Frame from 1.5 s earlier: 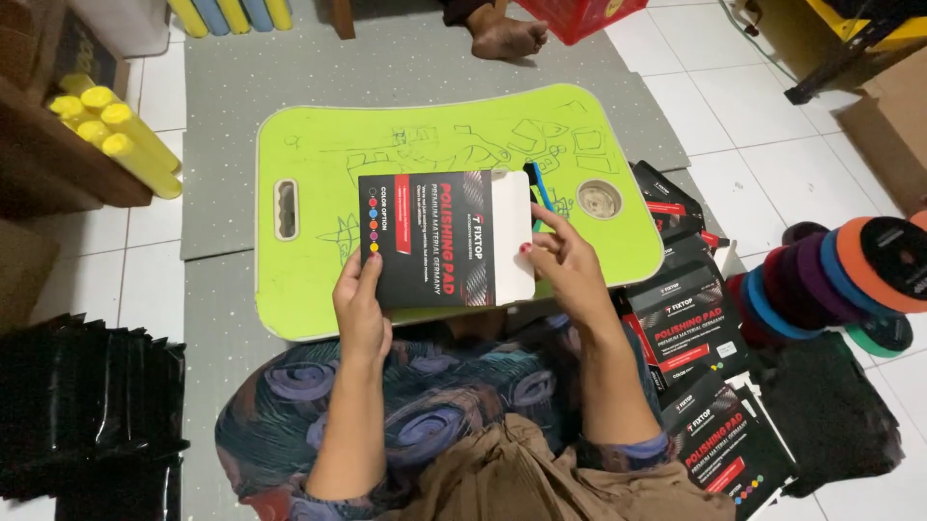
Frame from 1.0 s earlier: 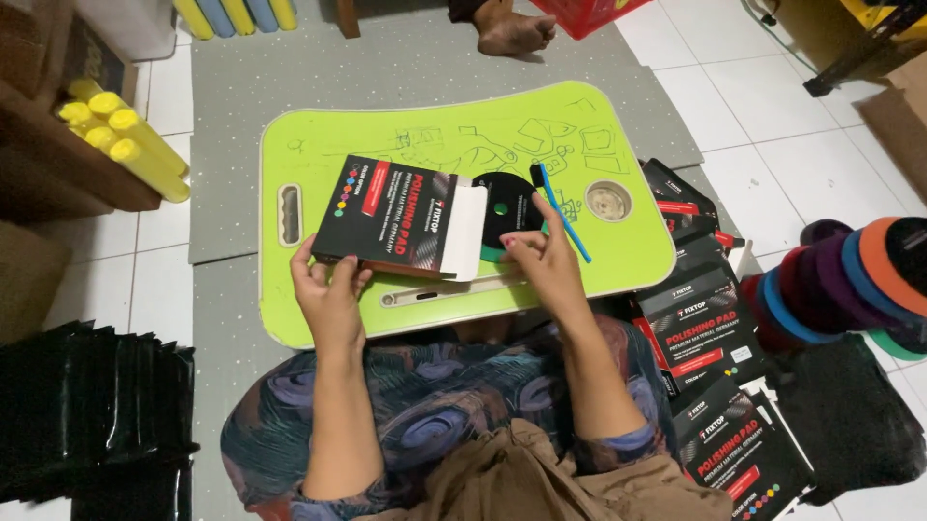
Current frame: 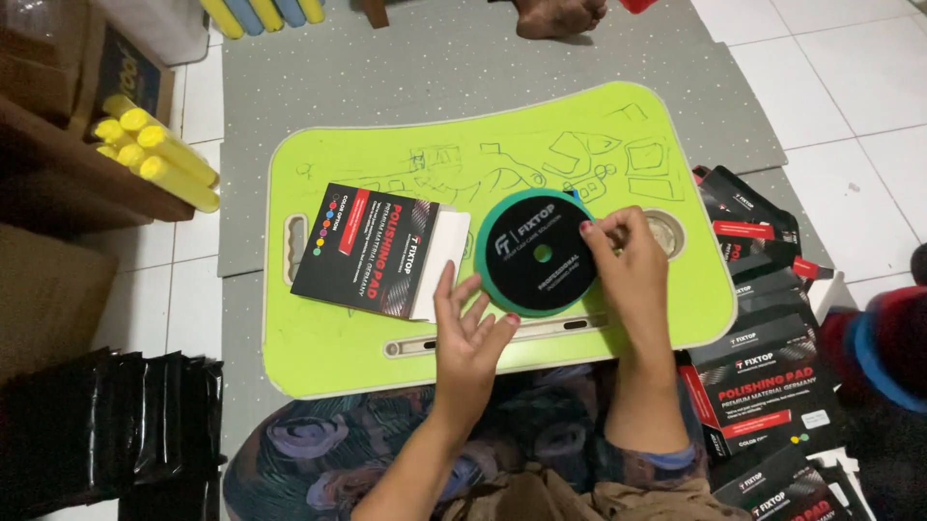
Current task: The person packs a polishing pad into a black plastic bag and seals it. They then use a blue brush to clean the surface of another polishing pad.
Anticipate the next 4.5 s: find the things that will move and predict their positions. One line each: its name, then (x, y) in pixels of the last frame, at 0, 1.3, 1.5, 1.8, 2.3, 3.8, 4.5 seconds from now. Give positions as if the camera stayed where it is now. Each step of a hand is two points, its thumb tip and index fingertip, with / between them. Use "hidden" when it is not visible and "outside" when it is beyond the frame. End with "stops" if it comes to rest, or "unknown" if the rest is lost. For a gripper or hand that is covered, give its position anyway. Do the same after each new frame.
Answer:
black Fixtop polishing pad box: (372, 250) (411, 253) (416, 239) (434, 243) (439, 244) (466, 268) (467, 277)
green and black polishing pad: (540, 253) (526, 234) (549, 211) (546, 203) (531, 215) (544, 264) (544, 276)
left hand: (517, 321)/(445, 265) (353, 237)/(350, 220) (349, 231)/(355, 213) (366, 232)/(374, 213) (370, 231)/(380, 215) (392, 246)/(408, 229) (392, 248)/(408, 232)
right hand: (578, 229)/(598, 234) (567, 259)/(582, 201) (587, 247)/(615, 189) (569, 244)/(611, 192) (562, 263)/(601, 213) (540, 318)/(563, 215) (533, 323)/(557, 216)

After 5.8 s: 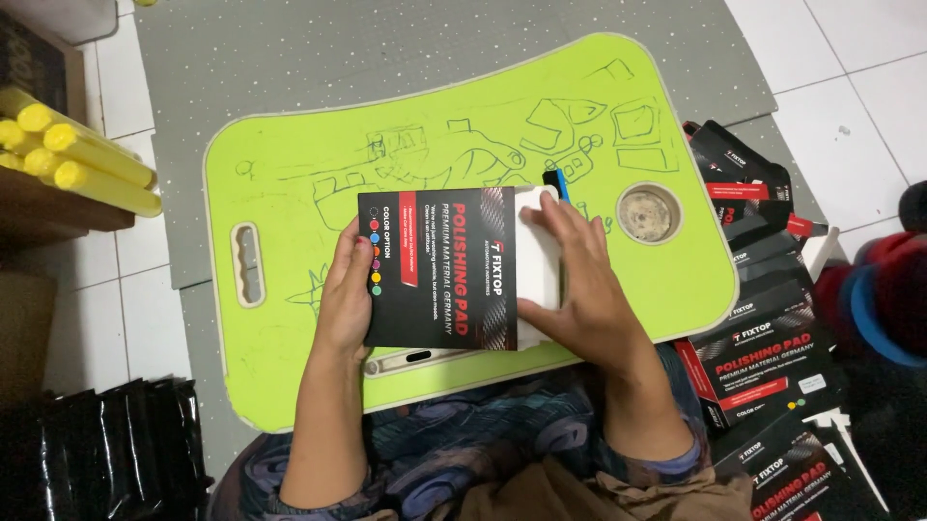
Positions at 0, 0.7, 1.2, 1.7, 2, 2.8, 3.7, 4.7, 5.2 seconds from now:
black Fixtop polishing pad box: (439, 269) (430, 259) (517, 339) (501, 274) (495, 284) (497, 293) (507, 303) (504, 294) (503, 294)
green and black polishing pad: hidden hidden (502, 337) (487, 272) (485, 290) hidden hidden hidden hidden
left hand: (355, 248)/(368, 220) (392, 261)/(358, 220) (476, 367)/(407, 305) (466, 307)/(385, 296) (460, 324)/(410, 280) (385, 325)/(377, 305) (369, 333)/(431, 287) (403, 324)/(413, 295) (458, 316)/(413, 293)
right hand: (506, 303)/(543, 193) (534, 270)/(528, 224) (651, 316)/(699, 311) (583, 284)/(632, 239) (582, 282)/(590, 260) (597, 283)/(598, 268) (643, 298)/(608, 274) (621, 277)/(618, 273) (618, 278)/(618, 274)

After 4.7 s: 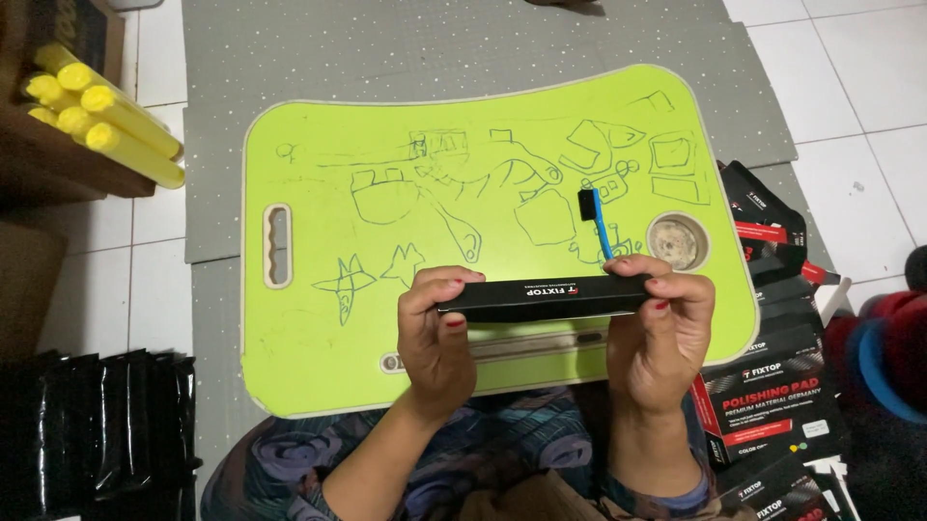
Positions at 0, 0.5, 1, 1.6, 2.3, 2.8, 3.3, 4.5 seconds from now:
black Fixtop polishing pad box: (547, 300) (546, 299) (546, 300) (531, 308) (546, 281) (532, 390) (509, 283) (473, 265)
left hand: (451, 317)/(459, 291) (502, 316)/(458, 289) (482, 319)/(470, 289) (435, 318)/(460, 295) (469, 318)/(474, 269) (459, 356)/(475, 341) (493, 340)/(473, 287) outside/(886, 488)
right hand: (662, 297)/(659, 292) (659, 298)/(658, 294) (660, 297)/(658, 294) (666, 303)/(641, 304) (628, 305)/(620, 262) (592, 352)/(590, 354) (566, 369)/(601, 302) (861, 507)/(899, 496)

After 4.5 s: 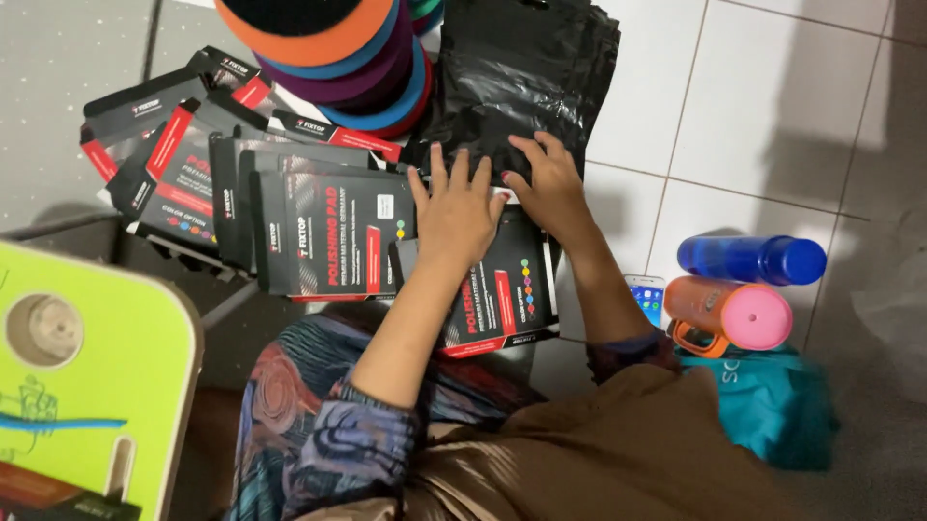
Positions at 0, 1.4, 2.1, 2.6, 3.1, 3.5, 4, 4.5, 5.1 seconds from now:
black plastic bag: (507, 101) (472, 223) (361, 452) outside outside outside outside outside outside
left hand: (502, 195)/(485, 161) (439, 155)/(448, 144) outside/(338, 477) outside outside outside outside outside outside
right hand: (509, 178)/(511, 139) (522, 258)/(491, 250) (368, 472)/(387, 446) outside outside outside outside outside outside

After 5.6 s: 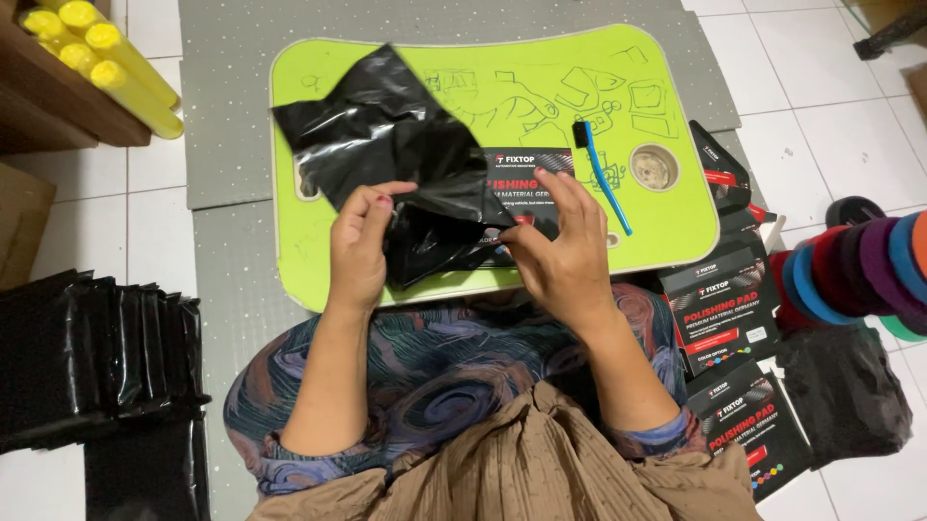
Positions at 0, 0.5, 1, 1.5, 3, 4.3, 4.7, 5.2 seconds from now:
black Fixtop polishing pad box: (524, 195) (524, 195) (524, 195) (524, 195) (600, 159) (623, 129) (621, 146) (595, 171)
black plastic bag: (394, 166) (362, 177) (373, 176) (376, 164) (380, 150) (393, 156) (396, 143) (399, 134)
left hand: (383, 199)/(396, 217) (450, 223)/(433, 239) (485, 277)/(455, 257) (486, 273)/(465, 229) (449, 224)/(447, 231) (482, 220)/(486, 215) (475, 192)/(477, 214) (464, 182)/(475, 183)
right hand: (506, 231)/(509, 236) (526, 212)/(537, 138) (520, 216)/(539, 138) (550, 180)/(562, 151) (645, 175)/(692, 117) (649, 184)/(717, 154) (663, 194)/(730, 171) (629, 214)/(689, 189)

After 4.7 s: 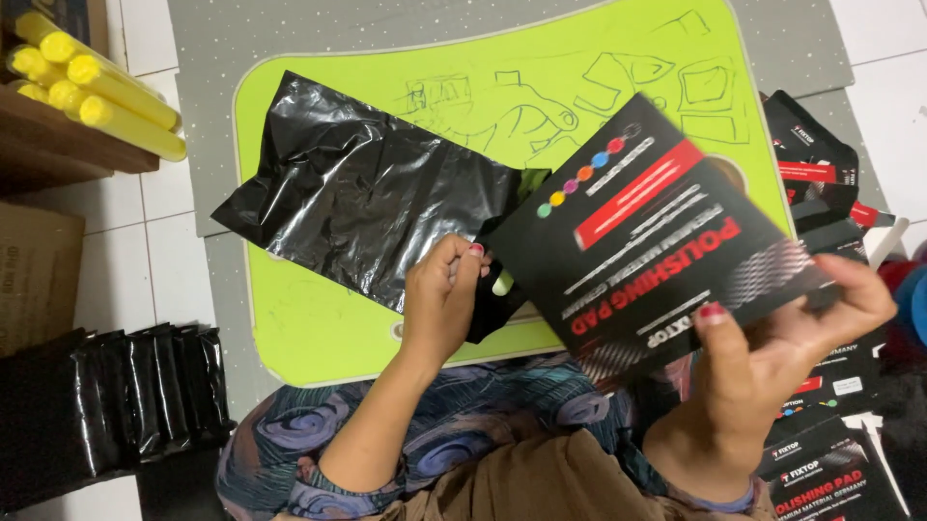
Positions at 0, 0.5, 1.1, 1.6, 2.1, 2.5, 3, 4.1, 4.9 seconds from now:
black Fixtop polishing pad box: (649, 243) (613, 265) (667, 259) (596, 303) (590, 307) (591, 303) (590, 301) (577, 312) (566, 378)
black plastic bag: (374, 200) (368, 202) (373, 203) (372, 196) (373, 198) (372, 198) (372, 197) (369, 212) (376, 317)
left hand: (474, 250)/(478, 274) (452, 254)/(469, 247) (475, 257)/(487, 259) (471, 268)/(478, 268) (510, 277)/(479, 237) (513, 281)/(496, 264) (506, 276)/(487, 264) (482, 276)/(482, 279) (499, 356)/(498, 348)
right hand: (715, 301)/(826, 275) (665, 314)/(756, 287) (722, 337)/(832, 323) (636, 343)/(706, 306) (653, 303)/(714, 268) (661, 290)/(714, 257) (660, 283)/(701, 246) (662, 289)/(673, 231) (645, 370)/(677, 324)

